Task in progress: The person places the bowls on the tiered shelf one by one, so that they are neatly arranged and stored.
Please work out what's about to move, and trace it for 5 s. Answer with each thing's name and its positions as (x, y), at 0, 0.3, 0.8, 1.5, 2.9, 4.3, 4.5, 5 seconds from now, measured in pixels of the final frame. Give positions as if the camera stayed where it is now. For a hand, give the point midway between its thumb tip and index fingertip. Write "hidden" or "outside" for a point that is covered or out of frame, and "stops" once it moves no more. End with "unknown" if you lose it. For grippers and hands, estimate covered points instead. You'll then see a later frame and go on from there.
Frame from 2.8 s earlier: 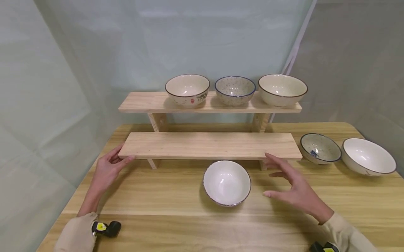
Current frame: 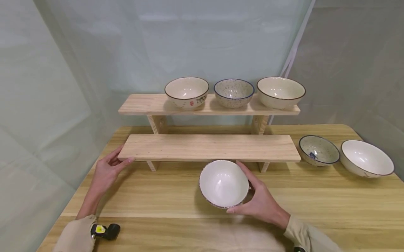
white bowl with thin dark rim: (223, 184) (220, 177) (209, 160) (193, 145) (185, 139) stops
right hand: (226, 185) (223, 178) (212, 161) (195, 146) (187, 138) (232, 158) (246, 162) (276, 167)

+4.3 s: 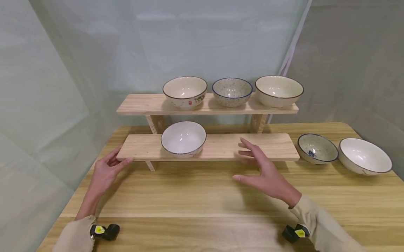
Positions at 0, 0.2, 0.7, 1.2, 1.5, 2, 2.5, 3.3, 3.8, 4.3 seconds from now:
right hand: (231, 157) (245, 161) (275, 166) (304, 163) (317, 161) (326, 157) (325, 155) (320, 151) stops

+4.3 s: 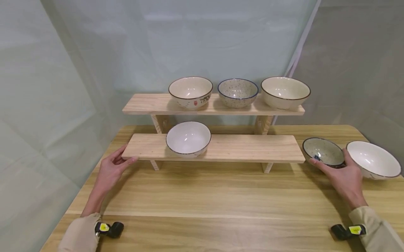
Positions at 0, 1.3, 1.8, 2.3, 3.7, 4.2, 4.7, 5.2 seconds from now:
grey speckled bowl with blue motif inside: (324, 153) (320, 146) (293, 143) (267, 143) (239, 141) stops
right hand: (325, 154) (324, 150) (295, 146) (269, 145) (241, 142) (241, 141) (258, 145) (284, 150)

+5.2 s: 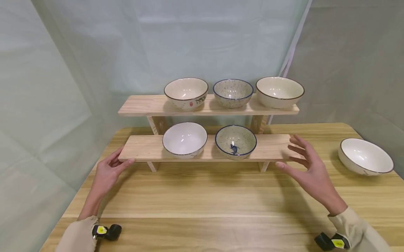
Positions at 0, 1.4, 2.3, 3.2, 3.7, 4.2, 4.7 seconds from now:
right hand: (280, 149) (362, 169) unknown

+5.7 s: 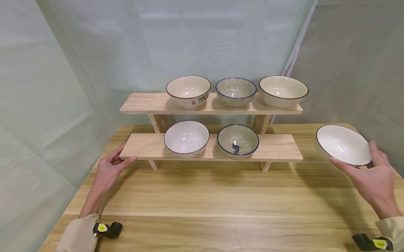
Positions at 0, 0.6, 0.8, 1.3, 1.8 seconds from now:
large cream bowl with brown rim: (343, 146) (322, 143) (312, 142) (295, 142) (287, 142)
right hand: (348, 151) (325, 147) (319, 146) (299, 145) (291, 144)

